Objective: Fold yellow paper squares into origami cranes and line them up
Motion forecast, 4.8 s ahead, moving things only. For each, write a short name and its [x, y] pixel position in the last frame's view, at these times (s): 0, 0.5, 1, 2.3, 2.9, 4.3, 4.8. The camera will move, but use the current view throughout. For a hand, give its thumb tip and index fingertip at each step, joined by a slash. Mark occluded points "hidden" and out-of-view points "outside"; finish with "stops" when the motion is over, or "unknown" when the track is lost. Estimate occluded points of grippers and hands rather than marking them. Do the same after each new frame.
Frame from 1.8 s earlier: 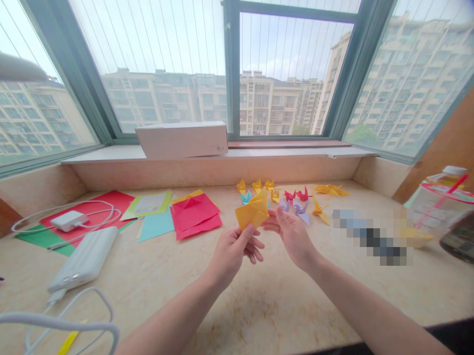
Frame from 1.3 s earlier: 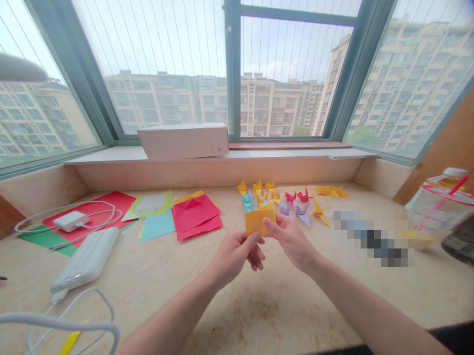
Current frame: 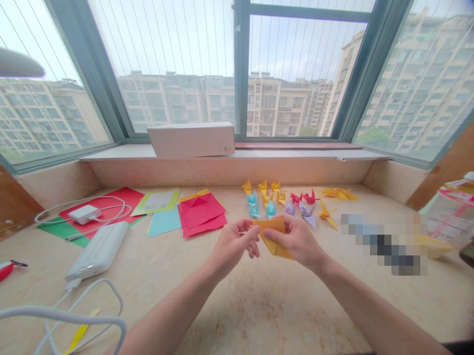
left hand: [262, 226]/[260, 233] [257, 223]/[258, 238] [256, 224]/[259, 233] [257, 223]/[257, 229] [257, 222]/[259, 231] [262, 237]/[261, 247] [260, 231]/[259, 250]
right hand: [264, 232]/[266, 229] [269, 230]/[261, 223] [268, 233]/[258, 225] [268, 234]/[260, 227] [273, 237]/[259, 231] [266, 235]/[261, 234] [271, 223]/[269, 236]

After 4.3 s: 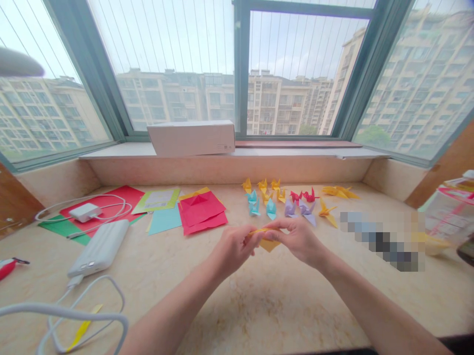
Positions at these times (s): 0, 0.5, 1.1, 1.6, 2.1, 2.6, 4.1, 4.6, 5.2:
yellow folded origami paper: [268, 240] [271, 238] [270, 226] [260, 206] [269, 211] [263, 208] [244, 246] [247, 245] [234, 246]
left hand: [262, 234]/[261, 244] [261, 229]/[259, 247] [261, 226]/[267, 238] [251, 218]/[257, 225] [272, 236]/[272, 243] [265, 231]/[264, 245] [255, 272]/[253, 275] [251, 268]/[246, 264] [234, 262]/[247, 263]
right hand: [266, 232]/[261, 232] [271, 221]/[269, 234] [270, 223]/[268, 216] [265, 227]/[256, 216] [271, 217]/[266, 222] [267, 217]/[263, 225] [242, 253]/[237, 255] [248, 251]/[247, 234] [249, 259]/[240, 252]

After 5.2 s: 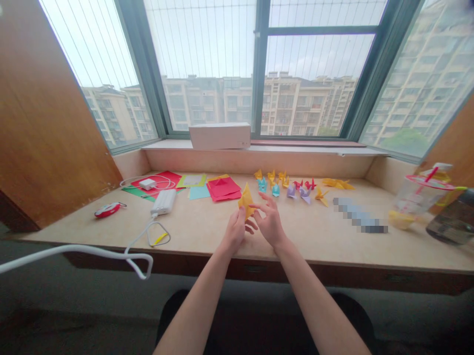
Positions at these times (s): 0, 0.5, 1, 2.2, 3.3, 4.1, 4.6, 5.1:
left hand: [246, 206]/[254, 213] [245, 206]/[253, 211] [248, 207]/[252, 211] [248, 207]/[251, 218] [247, 206]/[253, 206] [237, 204]/[250, 206] [250, 208]/[250, 213] [256, 212]/[256, 219]
right hand: [255, 211]/[250, 206] [246, 216]/[243, 209] [248, 212]/[247, 213] [257, 206]/[264, 195] [252, 211]/[248, 205] [256, 213]/[247, 207] [253, 211]/[249, 207] [255, 207]/[255, 201]

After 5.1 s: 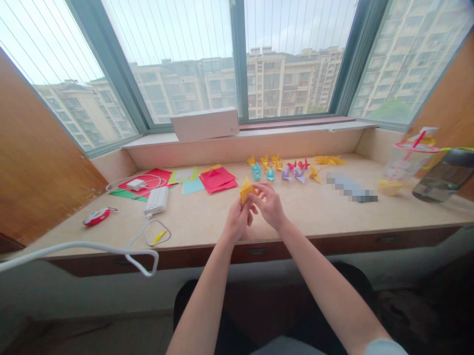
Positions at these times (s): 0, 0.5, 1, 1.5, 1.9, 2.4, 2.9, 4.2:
yellow folded origami paper: [247, 190] [244, 190] [248, 183] [259, 160] [263, 172] stops
left hand: [252, 199]/[253, 205] [244, 197]/[251, 205] [250, 190]/[253, 196] [261, 173]/[264, 179] [263, 179]/[264, 183] [260, 175]/[258, 179] [260, 176]/[260, 181] [260, 177]/[262, 184]
right hand: [250, 194]/[250, 188] [251, 196]/[245, 193] [255, 184]/[252, 185] [258, 165]/[260, 154] [263, 175]/[259, 170] [263, 175]/[258, 176] [265, 170]/[261, 180] [265, 171]/[260, 176]

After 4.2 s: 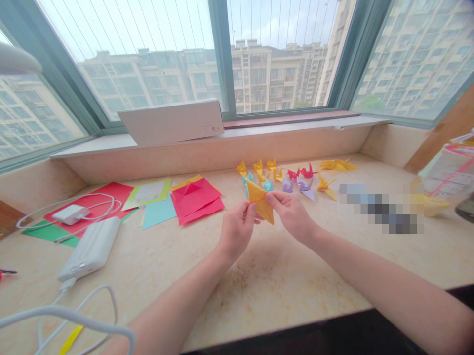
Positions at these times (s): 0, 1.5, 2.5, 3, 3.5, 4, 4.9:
left hand: [257, 204]/[260, 214] [254, 206]/[245, 187] [259, 207]/[254, 195] [258, 212]/[254, 196] [256, 209]/[256, 194] [262, 216]/[261, 198] [258, 203]/[259, 205]
right hand: [265, 196]/[257, 201] [260, 200]/[265, 204] [261, 208]/[255, 211] [261, 213]/[254, 212] [268, 204]/[262, 191] [269, 199]/[266, 195] [271, 194]/[265, 194]

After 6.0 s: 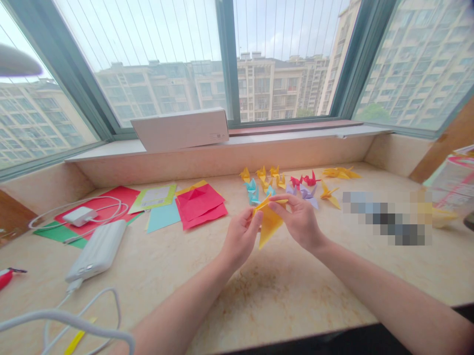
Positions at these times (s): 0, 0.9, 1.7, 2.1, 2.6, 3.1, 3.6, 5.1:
yellow folded origami paper: [270, 219] [269, 219] [279, 227] [261, 205] [259, 213] [256, 212] [255, 213] [261, 207]
left hand: [264, 212]/[269, 216] [263, 213]/[264, 212] [273, 225]/[272, 229] [258, 209]/[252, 209] [255, 205]/[256, 209] [254, 205]/[245, 202] [249, 203]/[247, 206] [244, 202]/[249, 202]
right hand: [271, 203]/[268, 201] [272, 200]/[271, 199] [271, 202]/[268, 208] [259, 216]/[264, 202] [264, 211]/[262, 198] [268, 214]/[256, 207] [263, 218]/[253, 203] [267, 206]/[268, 195]

